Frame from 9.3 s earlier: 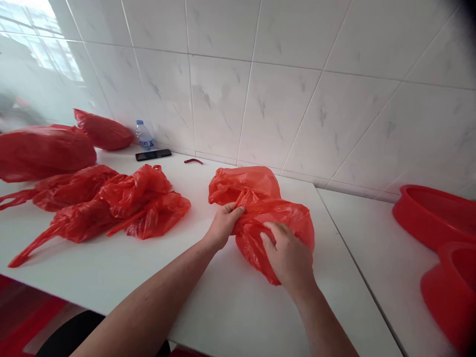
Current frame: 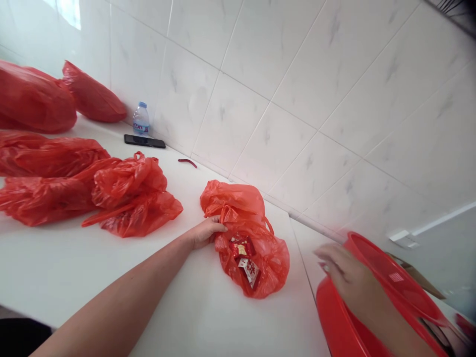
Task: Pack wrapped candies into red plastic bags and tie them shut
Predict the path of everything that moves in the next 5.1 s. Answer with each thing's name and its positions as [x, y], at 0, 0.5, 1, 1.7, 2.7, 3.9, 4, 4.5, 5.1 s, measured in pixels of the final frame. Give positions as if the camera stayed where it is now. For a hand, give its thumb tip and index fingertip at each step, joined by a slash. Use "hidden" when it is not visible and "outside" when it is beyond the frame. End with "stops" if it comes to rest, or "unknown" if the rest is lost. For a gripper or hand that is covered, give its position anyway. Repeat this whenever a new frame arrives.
red plastic bag: [254, 258] [250, 261] [264, 249] [272, 237] [258, 251] [252, 271] [255, 269] [253, 271] [249, 273]
left hand: [230, 232]/[235, 224] [228, 233]/[236, 224] [234, 223]/[232, 219] [274, 203]/[269, 202] [244, 229]/[245, 228] [257, 252]/[255, 241] [259, 252]/[260, 235] [257, 236]/[261, 247] [267, 257]/[262, 261]
right hand: [327, 263]/[315, 259] [271, 249]/[258, 248] [314, 235]/[313, 234] [339, 233]/[333, 237] [292, 242]/[288, 243] [263, 245]/[258, 253] [266, 242]/[260, 251] [280, 243]/[258, 246] [258, 253]/[256, 249]

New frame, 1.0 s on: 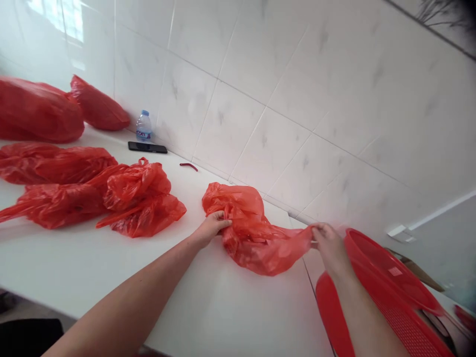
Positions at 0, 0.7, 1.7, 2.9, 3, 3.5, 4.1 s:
red plastic bag: [264, 246] [271, 233] [258, 247] [253, 267] [255, 265] [254, 266] [250, 268]
left hand: [234, 222]/[233, 219] [270, 201]/[265, 201] [244, 227]/[245, 226] [257, 249]/[255, 238] [259, 248]/[260, 233] [257, 233]/[261, 244] [267, 252]/[261, 256]
right hand: [310, 230]/[309, 230] [333, 228]/[328, 232] [290, 237]/[286, 238] [262, 241]/[258, 249] [265, 239]/[260, 248] [278, 239]/[258, 242] [259, 250]/[257, 246]

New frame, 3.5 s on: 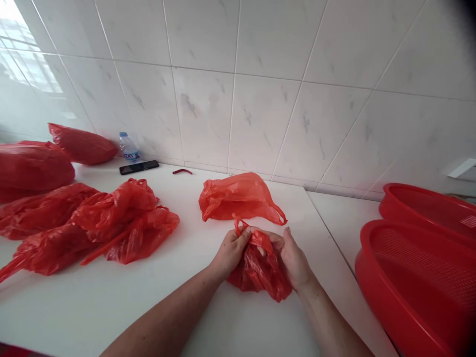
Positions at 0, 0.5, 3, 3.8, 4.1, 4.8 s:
red plastic bag: [260, 266] [258, 268] hidden [114, 200] stops
red plastic bag: [238, 197] [238, 197] [238, 197] [257, 198] [269, 207] [254, 208]
left hand: [254, 227]/[264, 238] [269, 248]/[265, 254] unknown
right hand: [281, 228]/[258, 237] [266, 243]/[263, 240] [269, 234]/[265, 232] [262, 223]/[259, 225] [248, 212]/[253, 202] unknown

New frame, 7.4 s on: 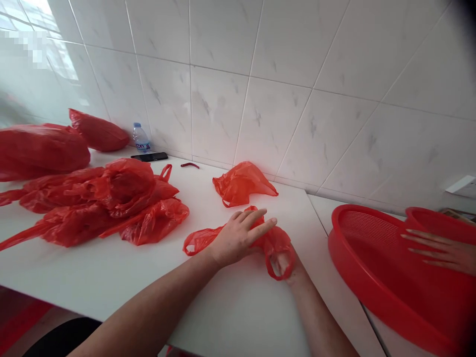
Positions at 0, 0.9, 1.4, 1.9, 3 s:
red plastic bag: [262, 238] [255, 233] [261, 226] [243, 223] [259, 236]
left hand: [263, 244]/[270, 230] [216, 198]/[217, 200] [228, 209]/[230, 206] [254, 243]/[261, 249] [252, 234]/[254, 228]
right hand: [265, 240]/[267, 230] [295, 232]/[291, 230] [263, 238]/[256, 235] [255, 251]/[250, 246] [267, 235]/[267, 228]

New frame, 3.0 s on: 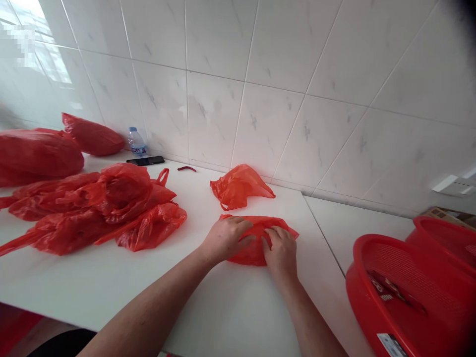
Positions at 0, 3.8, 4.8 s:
red plastic bag: [257, 238] [245, 251] [254, 249]
bunch of red wrapped candies: [385, 287] [267, 244] [249, 249]
left hand: [250, 236]/[252, 230] [228, 222]/[228, 225] [229, 222]/[229, 225]
right hand: [265, 237]/[265, 230] [276, 248]/[266, 247] unknown

